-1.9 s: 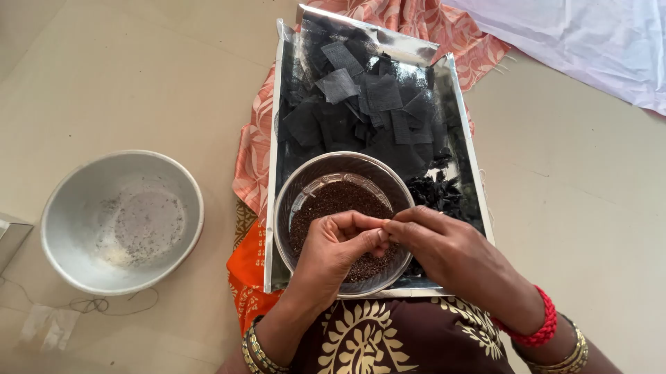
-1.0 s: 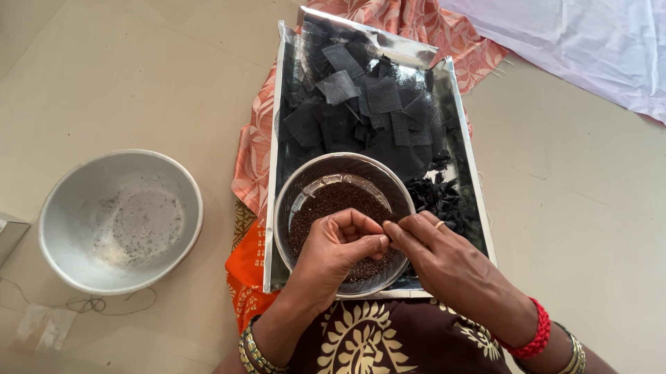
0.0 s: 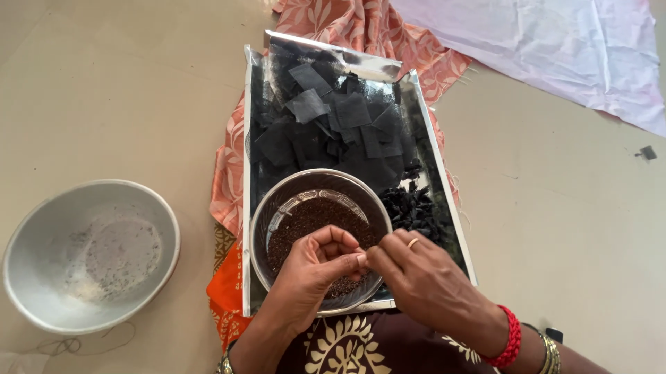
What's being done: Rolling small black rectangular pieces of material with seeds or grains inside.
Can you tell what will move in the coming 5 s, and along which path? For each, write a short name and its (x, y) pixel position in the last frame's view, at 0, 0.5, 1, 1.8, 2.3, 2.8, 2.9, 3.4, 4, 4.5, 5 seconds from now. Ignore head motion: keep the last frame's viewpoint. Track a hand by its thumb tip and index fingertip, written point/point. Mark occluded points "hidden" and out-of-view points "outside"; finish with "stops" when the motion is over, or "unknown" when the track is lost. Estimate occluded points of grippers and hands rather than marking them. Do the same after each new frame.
small black fabric piece: (366, 259) (374, 244) (372, 260) hidden hidden hidden hidden hidden hidden hidden hidden
small black fabric piece: (387, 119) (387, 119) (387, 119) (387, 119) (374, 122) (344, 220) (337, 224) (348, 240) (358, 233) (355, 244) (324, 231)
left hand: (360, 255)/(356, 247) (368, 254)/(359, 243) (369, 260)/(360, 252) (354, 250)/(359, 236) (352, 251)/(360, 244) (340, 229)/(352, 225) (337, 231)/(348, 229) (351, 242)/(356, 237) (355, 241)/(355, 231) (346, 236)/(350, 230) (312, 222)/(320, 214)
right hand: (375, 270)/(374, 255) (388, 235)/(384, 238) (389, 272)/(384, 263) (413, 255)/(415, 237) (377, 150)/(371, 139) (373, 235)/(362, 219) (364, 246)/(356, 228) (358, 251)/(354, 223) (370, 243)/(357, 246) (371, 237)/(364, 237) (341, 281)/(328, 265)

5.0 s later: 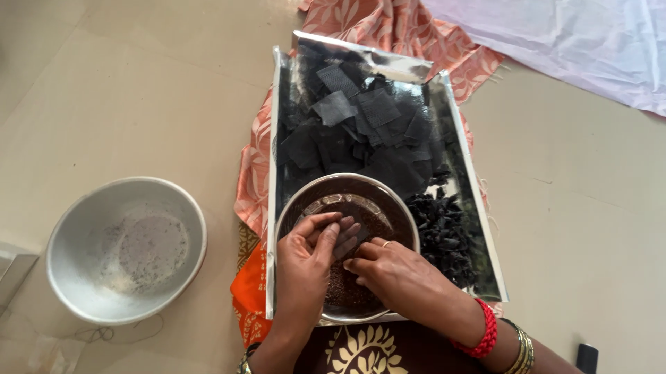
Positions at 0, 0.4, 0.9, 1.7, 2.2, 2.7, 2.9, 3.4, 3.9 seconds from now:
small black fabric piece: (349, 235) (355, 241) (362, 246) (361, 245) (362, 245) (364, 243) (371, 242) (373, 242) (376, 235)
left hand: (334, 224)/(342, 216) (344, 228)/(353, 218) (362, 236)/(373, 226) (361, 234)/(372, 223) (362, 234)/(370, 223) (360, 232)/(369, 221) (360, 231)/(372, 222) (369, 237)/(379, 226) (366, 234)/(373, 224)
right hand: (361, 284)/(348, 267) (377, 280)/(367, 273) (386, 241)/(370, 228) (390, 238)/(375, 227) (394, 240)/(377, 224) (395, 268)/(383, 251) (394, 261)/(384, 232) (387, 246)/(382, 235) (396, 244)/(390, 234)

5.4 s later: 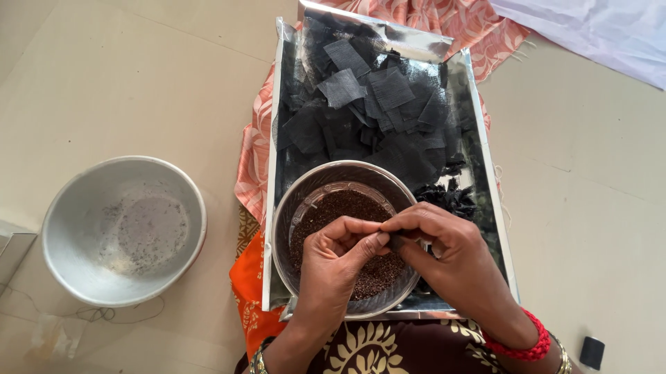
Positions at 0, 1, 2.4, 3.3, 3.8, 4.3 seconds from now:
small black fabric piece: (394, 240) (395, 240) (403, 243) (411, 250) (399, 256) (414, 260)
left hand: (380, 236)/(384, 227) (392, 247)/(394, 237) (390, 249)/(394, 242) (409, 266)/(408, 255) (392, 257)/(394, 254) (410, 278)/(409, 273)
right hand: (396, 244)/(387, 228) (404, 242)/(396, 234) (415, 236)/(409, 220) (420, 241)/(442, 269) (419, 275)/(399, 240) (418, 263)/(433, 284)

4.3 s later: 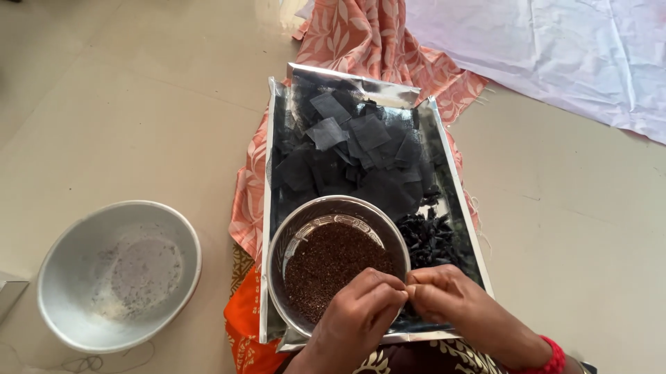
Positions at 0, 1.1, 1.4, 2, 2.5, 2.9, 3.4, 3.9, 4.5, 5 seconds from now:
small black fabric piece: (407, 149) (401, 142) (423, 143) (369, 257) (363, 265) (367, 269) (370, 272) (370, 273) (367, 266) (370, 263)
left hand: (404, 305)/(403, 300) (371, 273)/(380, 266) (371, 267)/(380, 259) (361, 253)/(373, 247) (353, 250)/(361, 240) (356, 253)/(366, 245) (366, 260)/(382, 254) (364, 258)/(379, 253) (355, 253)/(369, 244) (361, 254)/(374, 247)
right hand: (411, 291)/(426, 310) (406, 167)/(395, 147) (436, 148)/(424, 133) (379, 255)/(372, 253) (387, 301)/(377, 293) (395, 281)/(388, 272) (392, 263)/(375, 250) (391, 263)/(380, 252) (380, 287)/(374, 255) (388, 268)/(383, 261)

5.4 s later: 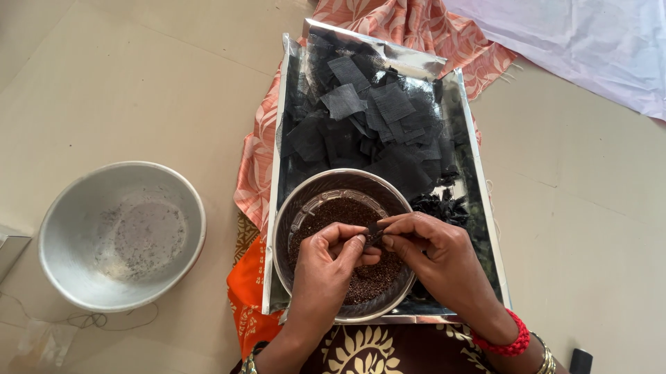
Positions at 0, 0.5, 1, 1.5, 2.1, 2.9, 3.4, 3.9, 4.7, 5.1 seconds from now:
small black fabric piece: (375, 235) (378, 232) (377, 238) (377, 242) (387, 246) (383, 243) (382, 249) (376, 250) (386, 253) (382, 257)
left hand: (361, 235)/(371, 232) (362, 231)/(376, 231) (370, 245)/(374, 237) (376, 250)/(374, 240) (379, 247)/(378, 236) (384, 247)/(383, 233) (378, 250)/(383, 241) (372, 248)/(374, 244) (385, 260)/(383, 252) (380, 259)/(375, 252)
right hand: (391, 241)/(388, 233) (392, 238)/(391, 230) (393, 244)/(387, 234) (382, 247)/(378, 231) (391, 248)/(384, 243) (392, 241)/(380, 237) (390, 252)/(390, 247) (390, 268)/(380, 249) (393, 258)/(389, 253) (399, 269)/(390, 248)

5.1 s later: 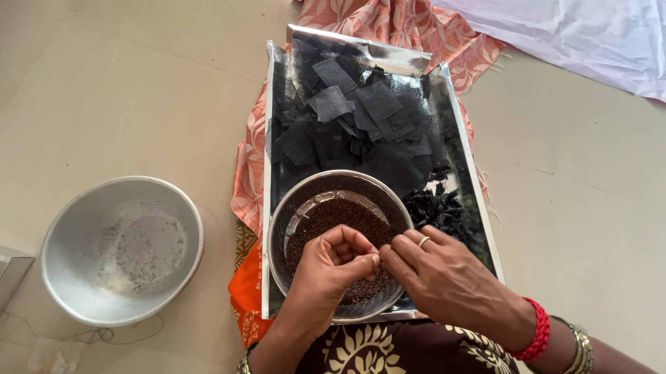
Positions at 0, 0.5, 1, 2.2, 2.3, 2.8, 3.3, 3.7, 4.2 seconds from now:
small black fabric piece: (379, 257) (391, 255) (380, 260) (409, 273) (414, 273) hidden hidden hidden hidden
small black fabric piece: hidden hidden hidden hidden hidden (387, 162) (398, 156) (405, 163) (394, 149)
left hand: (376, 258)/(371, 252) (392, 266)/(383, 253) (376, 259)/(368, 244) (404, 287)/(402, 276) (408, 286)/(405, 276) (367, 253)/(375, 248) stops
right hand: (396, 267)/(386, 247) (401, 255)/(401, 270) (402, 276)/(384, 247) (415, 274)/(420, 296) (419, 274)/(424, 295) (422, 189)/(422, 178) (424, 172)/(424, 160) (442, 162)/(440, 156) (416, 154)/(415, 147)

